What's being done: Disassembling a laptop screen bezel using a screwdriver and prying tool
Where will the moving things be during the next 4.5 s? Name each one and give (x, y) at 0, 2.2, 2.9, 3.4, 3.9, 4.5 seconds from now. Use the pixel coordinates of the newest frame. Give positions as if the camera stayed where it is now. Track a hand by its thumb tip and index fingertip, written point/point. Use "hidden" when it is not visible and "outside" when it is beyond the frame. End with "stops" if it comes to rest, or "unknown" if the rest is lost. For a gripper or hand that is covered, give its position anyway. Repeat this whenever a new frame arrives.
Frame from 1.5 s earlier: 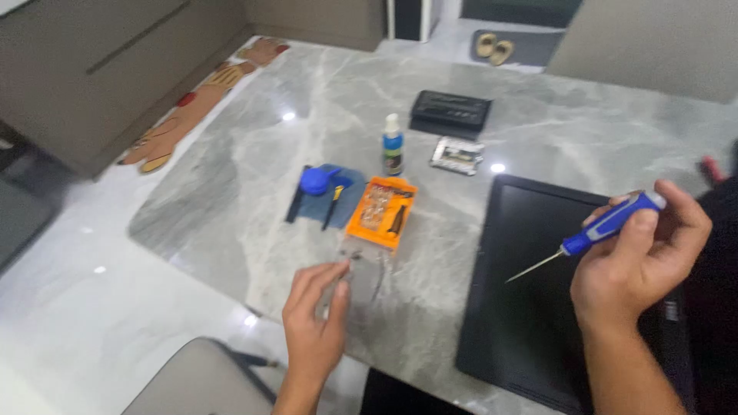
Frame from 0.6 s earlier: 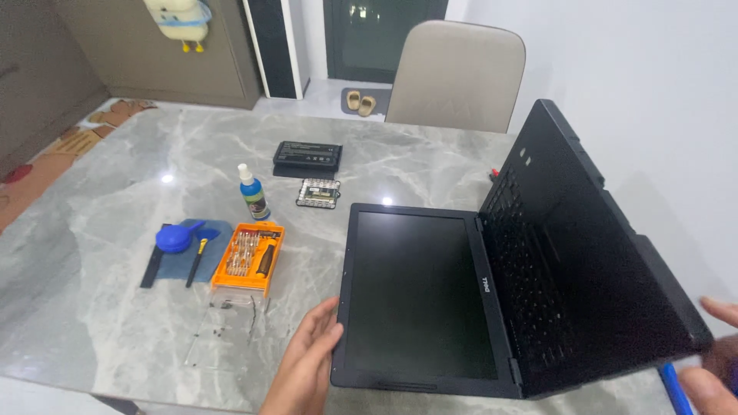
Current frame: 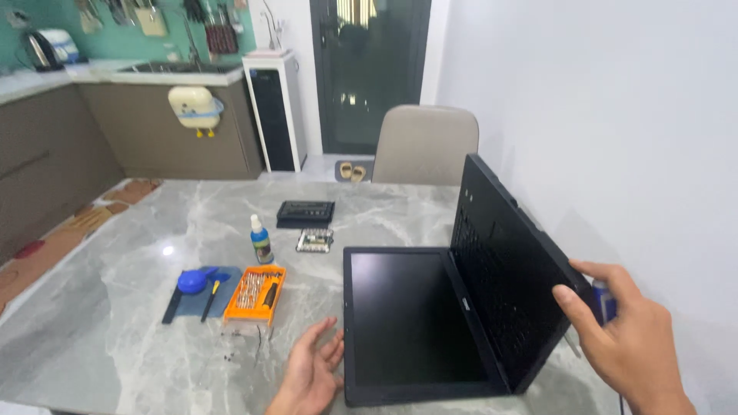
black Dell laptop: (464, 300) (432, 280) stops
blue-handled screwdriver: (604, 307) hidden hidden (564, 321) (534, 311) (537, 319)
left hand: (327, 320)/(337, 319) (355, 181)/(354, 159) (369, 179)/(370, 156) (371, 188)/(369, 162) (397, 178)/(383, 166) (401, 181)/(381, 166)

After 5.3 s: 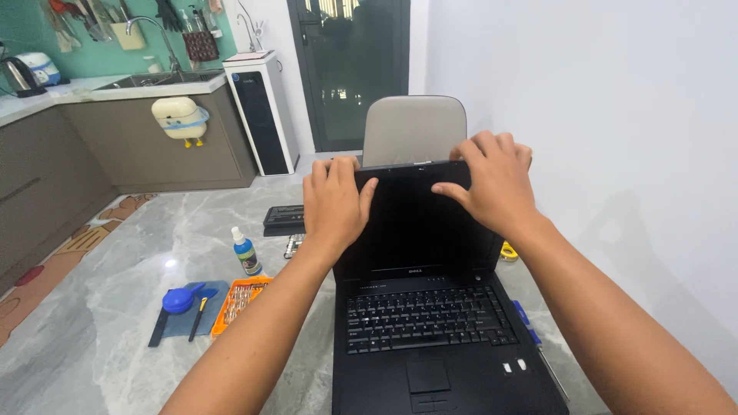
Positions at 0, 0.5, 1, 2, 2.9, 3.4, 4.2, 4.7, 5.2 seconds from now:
left hand: (376, 184)/(355, 173) (395, 186)/(376, 171) (401, 185)/(380, 171) (415, 186)/(403, 168) (416, 175)/(407, 172) (418, 190)/(409, 172) (422, 174)/(416, 172) (399, 201)/(394, 181) (316, 195)/(340, 181)
right hand: (438, 191)/(457, 162) (426, 186)/(446, 165) (421, 181)/(446, 165) (418, 171)/(447, 172) (424, 171)/(446, 176) (427, 175)/(430, 172) (436, 175)/(439, 171) (418, 184)/(425, 169) (302, 299)/(290, 292)

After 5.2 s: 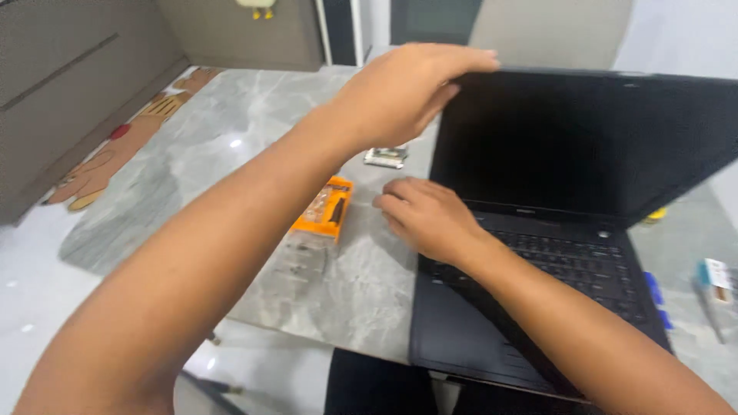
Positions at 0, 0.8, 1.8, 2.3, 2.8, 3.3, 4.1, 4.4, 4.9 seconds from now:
orange and black screwdriver: (338, 210) (336, 213) (369, 179) (385, 210) (424, 214) (455, 206) (459, 208) stops
small metal screwdriver bit: hidden hidden hidden hidden (376, 224) (388, 222) (414, 216) stops
left hand: (450, 85)/(493, 68) (432, 119)/(477, 67) (327, 257)/(326, 234) (338, 241)/(336, 236) (355, 244)/(354, 234) (376, 216)/(379, 218) (414, 218)/(413, 209) (417, 222)/(400, 184) (410, 218)/(399, 178)
right hand: (391, 214)/(379, 203) (355, 208)/(320, 205) (368, 180)/(374, 171) (387, 203)/(389, 204) (430, 200)/(429, 206) (463, 192)/(459, 198) (471, 196)/(463, 200) (478, 196)/(469, 202) (472, 198)/(465, 191)

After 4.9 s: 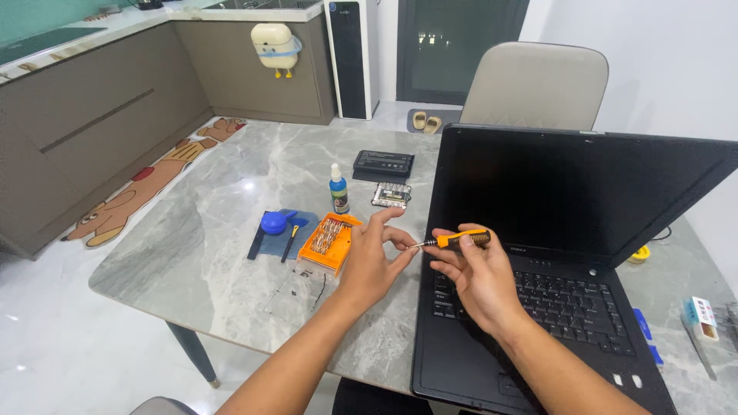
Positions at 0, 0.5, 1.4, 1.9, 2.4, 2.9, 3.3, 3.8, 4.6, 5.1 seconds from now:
black Dell laptop: (521, 263) (521, 263) (522, 262) (525, 273) (530, 306) (529, 311) (526, 315) (530, 313) (529, 304) (530, 303)
orange and black screwdriver: (459, 240) (465, 239) outside outside outside outside outside (715, 379) (714, 331) (721, 364)
small metal screwdriver bit: (417, 246) (428, 243) (684, 123) (713, 186) outside hidden hidden hidden hidden hidden
left hand: (414, 252)/(403, 216) (432, 262)/(418, 220) (561, 162)/(572, 128) (618, 197)/(632, 184) (640, 290)/(650, 292) (633, 307)/(643, 311) (633, 313)/(638, 320) (639, 311)/(638, 316) (623, 316)/(635, 322) (618, 317)/(633, 325)
right hand: (467, 234)/(462, 229) (475, 231)/(467, 234) (735, 80)/outside outside outside outside (716, 360)/(718, 374) (669, 346)/(701, 351) (671, 331)/(678, 328) (668, 351)/(677, 345)

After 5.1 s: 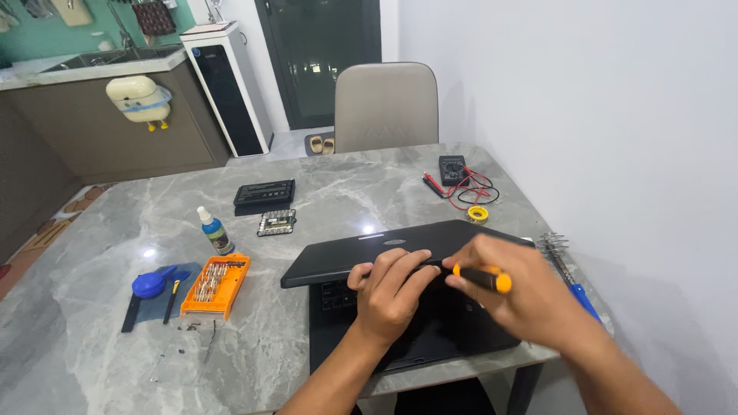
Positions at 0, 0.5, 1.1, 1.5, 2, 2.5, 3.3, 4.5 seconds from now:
orange and black screwdriver: (480, 278) (491, 297) (476, 298) (468, 299) (462, 250) (451, 325) (447, 330) (457, 304)
small metal screwdriver bit: hidden hidden (429, 268) hidden hidden hidden (425, 287) hidden
left hand: (415, 267)/(433, 270) (424, 270)/(435, 265) (374, 273)/(376, 280) (362, 276)/(379, 284) (402, 284)/(406, 285) (411, 276)/(412, 261) (419, 291)/(443, 258) (414, 284)/(449, 261)
right hand: (450, 281)/(456, 275) (455, 297)/(451, 286) (443, 289)/(456, 289) (437, 293)/(448, 288) (435, 269)/(442, 261) (427, 306)/(436, 302) (424, 305)/(435, 308) (430, 287)/(441, 294)

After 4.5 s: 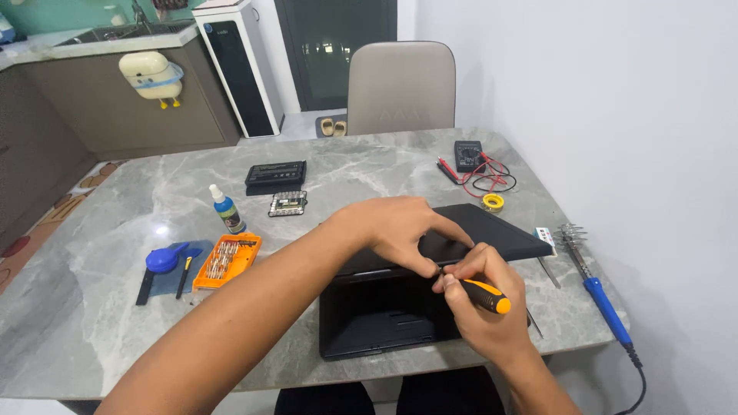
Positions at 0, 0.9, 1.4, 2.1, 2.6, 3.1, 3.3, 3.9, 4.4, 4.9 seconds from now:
orange and black screwdriver: (477, 293) (490, 310) (486, 309) (480, 308) (482, 313) (479, 308) (496, 307) (516, 299) (528, 298) (533, 303)
left hand: (432, 270)/(468, 248) (400, 262)/(436, 239) (425, 266)/(455, 236) (432, 271)/(474, 243) (432, 268)/(470, 239) (433, 268)/(464, 238) (436, 266)/(465, 235) (465, 256)/(509, 215) (480, 256)/(536, 226) (490, 263)/(536, 242)
right hand: (450, 274)/(460, 282) (463, 284)/(472, 289) (456, 281)/(465, 287) (457, 275)/(462, 286) (461, 277)/(461, 285) (465, 273)/(464, 283) (479, 271)/(478, 278) (496, 269)/(503, 271) (506, 260)/(508, 271) (512, 264)/(517, 276)

